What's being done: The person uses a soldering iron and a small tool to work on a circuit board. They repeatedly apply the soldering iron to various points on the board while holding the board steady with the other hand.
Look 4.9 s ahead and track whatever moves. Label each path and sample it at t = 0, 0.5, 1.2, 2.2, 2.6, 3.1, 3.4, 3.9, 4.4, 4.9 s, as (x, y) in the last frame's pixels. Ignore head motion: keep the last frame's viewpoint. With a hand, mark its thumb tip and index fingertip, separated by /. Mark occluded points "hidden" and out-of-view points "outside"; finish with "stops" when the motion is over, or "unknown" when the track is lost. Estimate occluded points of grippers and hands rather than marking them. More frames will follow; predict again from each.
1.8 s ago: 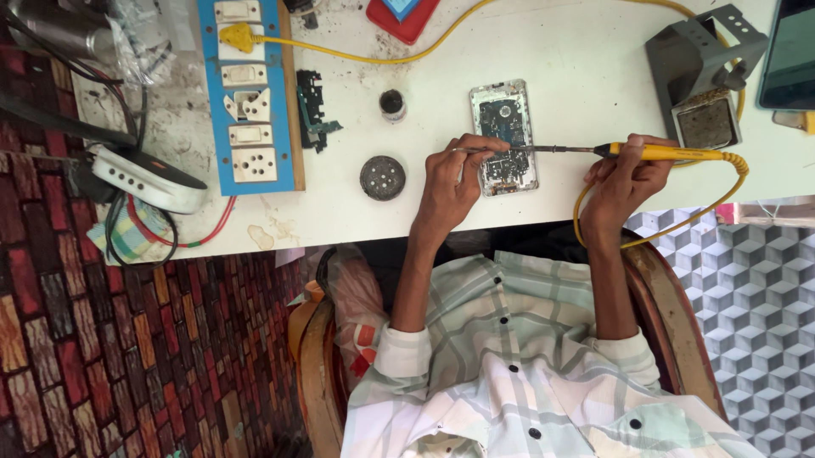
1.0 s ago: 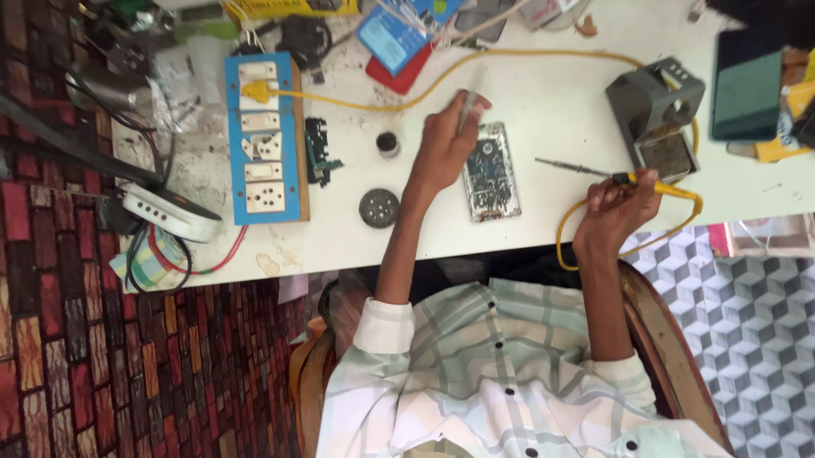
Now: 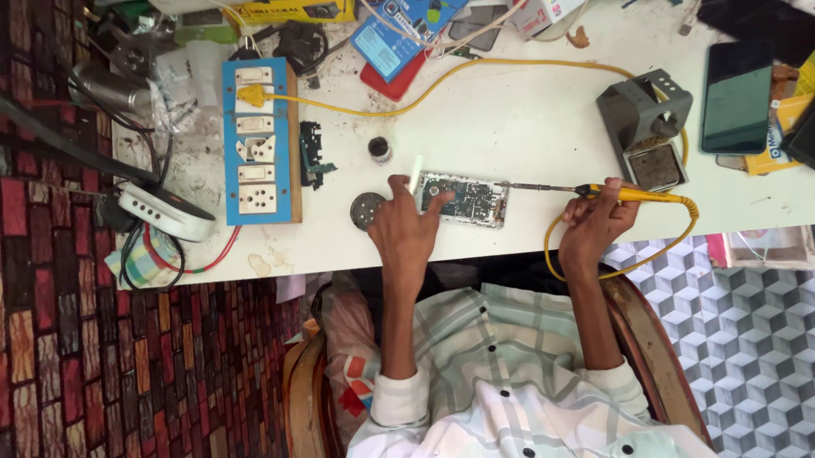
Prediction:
yellow soldering iron: (601, 192) (591, 195) (587, 196) (582, 198) (580, 199) (575, 203) (573, 205) (579, 205) (581, 204) (595, 201)
metal tweezers: (415, 176) (449, 174) (442, 190) (447, 187) (450, 189) (452, 195) (447, 194) (449, 189) (453, 189) (446, 192)
opened phone with exposed circuit board: (462, 200) (473, 184) (472, 186) (469, 184) (467, 180) (463, 180) (463, 181) (469, 183) stops
left hand: (452, 199)/(401, 183) (475, 212)/(434, 181) (444, 185)/(457, 182) (454, 187)/(460, 180) (461, 187)/(464, 181) (467, 195)/(470, 182) (465, 195)/(468, 179) (462, 190)/(466, 186) (463, 192)/(469, 198) (457, 190)/(466, 196)
right hand: (618, 183)/(608, 189) (602, 182)/(598, 192) (597, 183)/(596, 192) (592, 182)/(591, 193) (590, 184)/(591, 193) (588, 189)/(589, 199) (583, 191)/(587, 202) (587, 191)/(589, 201) (588, 191)/(591, 200) (608, 189)/(603, 196)

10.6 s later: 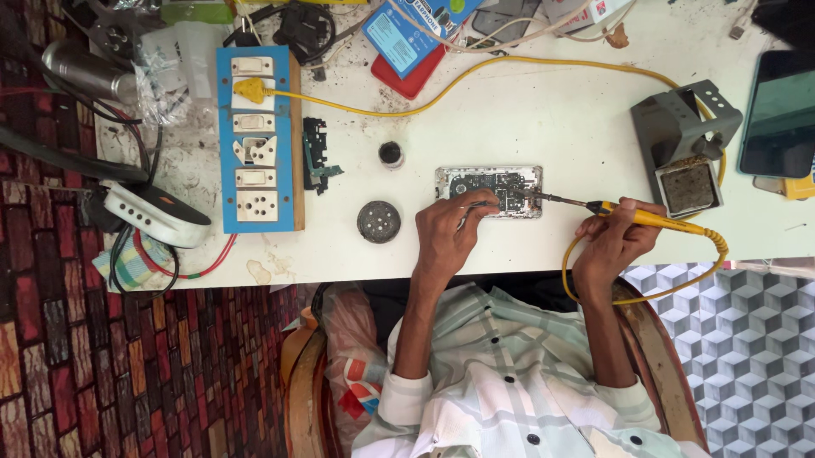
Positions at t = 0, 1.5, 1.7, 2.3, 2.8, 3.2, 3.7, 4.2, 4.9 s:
yellow soldering iron: (614, 210) (611, 209) (608, 207) (613, 210) (642, 202) (647, 220) (620, 280) (622, 276) (597, 277)
metal tweezers: (469, 206) (467, 206) (468, 207) (469, 203) (357, 254) (380, 230) (492, 271) (509, 296) (498, 286)
round dark perforated tin: (378, 221) (378, 221) (378, 221) (378, 221) (378, 221) (385, 214) (516, 229) (502, 233) (482, 226)
left hand: (489, 204)/(493, 204) (488, 204)/(490, 200) (489, 205)/(492, 203) (488, 202)/(494, 198) (375, 255)/(388, 251) (415, 228)/(365, 221) (519, 253)/(494, 211) (506, 253)/(477, 228) (492, 240)/(456, 223)
right hand: (630, 201)/(626, 207) (626, 198)/(623, 206) (623, 197)/(619, 203) (626, 199)/(623, 206) (665, 190)/(648, 206) (674, 210)/(657, 223) (627, 282)/(637, 276) (647, 268)/(644, 264) (616, 278)/(616, 267)

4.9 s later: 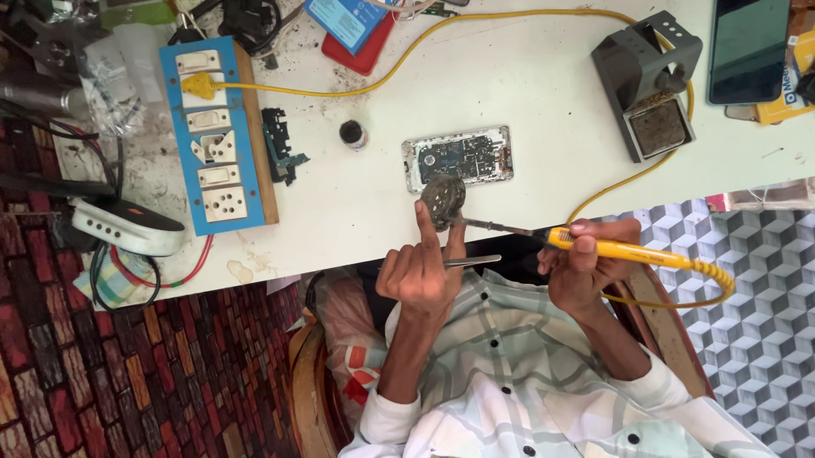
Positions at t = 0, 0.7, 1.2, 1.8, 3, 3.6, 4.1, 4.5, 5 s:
yellow soldering iron: (570, 240) (561, 241) (598, 176) (612, 156) (603, 161) (598, 155) stops
metal tweezers: (467, 261) (462, 259) hidden hidden (436, 148) (430, 139) (422, 150) (428, 147) (431, 157)
round dark perforated tin: (442, 201) (438, 202) (358, 199) (347, 203) stops
left hand: (458, 215)/(417, 201) (457, 219)/(410, 204) (383, 212)/(335, 211) (474, 191)/(430, 144) (433, 137)/(464, 138) (439, 134)/(452, 118) (435, 146)/(446, 135) (442, 146)/(456, 146) (441, 154)/(451, 149)
right hand: (588, 239)/(590, 228) (576, 230)/(576, 223) (629, 167)/(614, 170) (639, 141)/(623, 149) (623, 141)/(614, 155) (618, 138)/(608, 151) stops

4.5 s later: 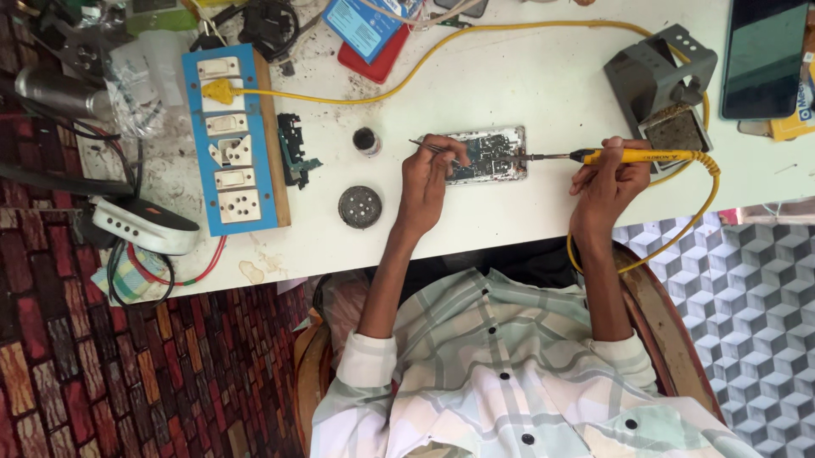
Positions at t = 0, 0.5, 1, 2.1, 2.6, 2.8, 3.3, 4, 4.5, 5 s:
yellow soldering iron: (599, 156) (595, 156) (602, 163) (603, 163) (598, 164) (597, 164) (596, 167) (596, 169) (605, 175) (610, 159)
opened phone with exposed circuit board: (474, 155) (468, 151) (467, 150) (462, 150) (459, 152) (459, 152) (459, 151) (460, 152) (458, 152) (466, 154)
left hand: (449, 148)/(463, 148) (448, 155)/(458, 151) (451, 159)/(458, 166) (445, 156)/(453, 164) (446, 157)/(457, 163) (445, 156)/(458, 161) (444, 155)/(459, 158) (447, 155)/(459, 160) (445, 156)/(457, 161) (444, 151)/(457, 151)
right hand: (618, 138)/(608, 150) (617, 141)/(609, 151) (631, 151)/(622, 159) (629, 149)/(618, 158) (623, 148)/(612, 159) (622, 151)/(613, 158) (623, 154)/(612, 162) (623, 155)/(612, 165) (632, 163)/(622, 169) (641, 145)/(625, 156)

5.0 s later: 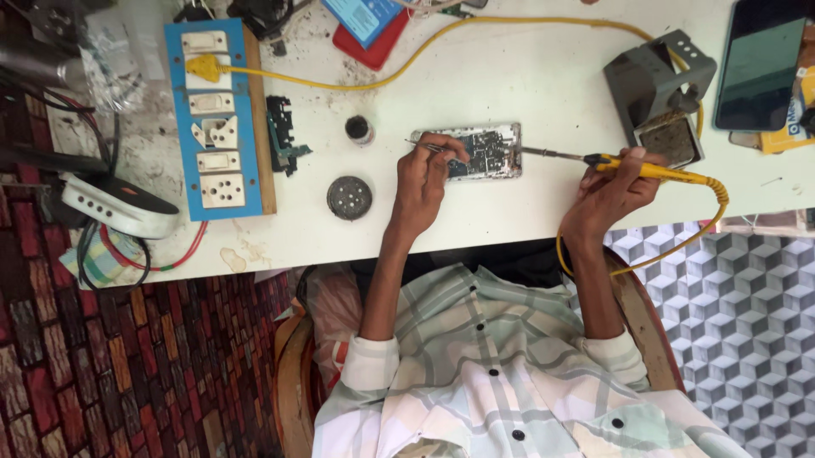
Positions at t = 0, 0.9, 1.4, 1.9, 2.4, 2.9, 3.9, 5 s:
yellow soldering iron: (611, 163) (610, 173) (608, 176) (608, 180) (608, 178) (607, 174) (605, 171) (605, 179)
right hand: (643, 150)/(626, 160) (643, 162)/(623, 169) (633, 166)/(626, 171) (635, 166)/(621, 176) (635, 164)/(624, 173) (633, 162)/(618, 171) (633, 160)/(618, 165) (633, 164)/(622, 171)

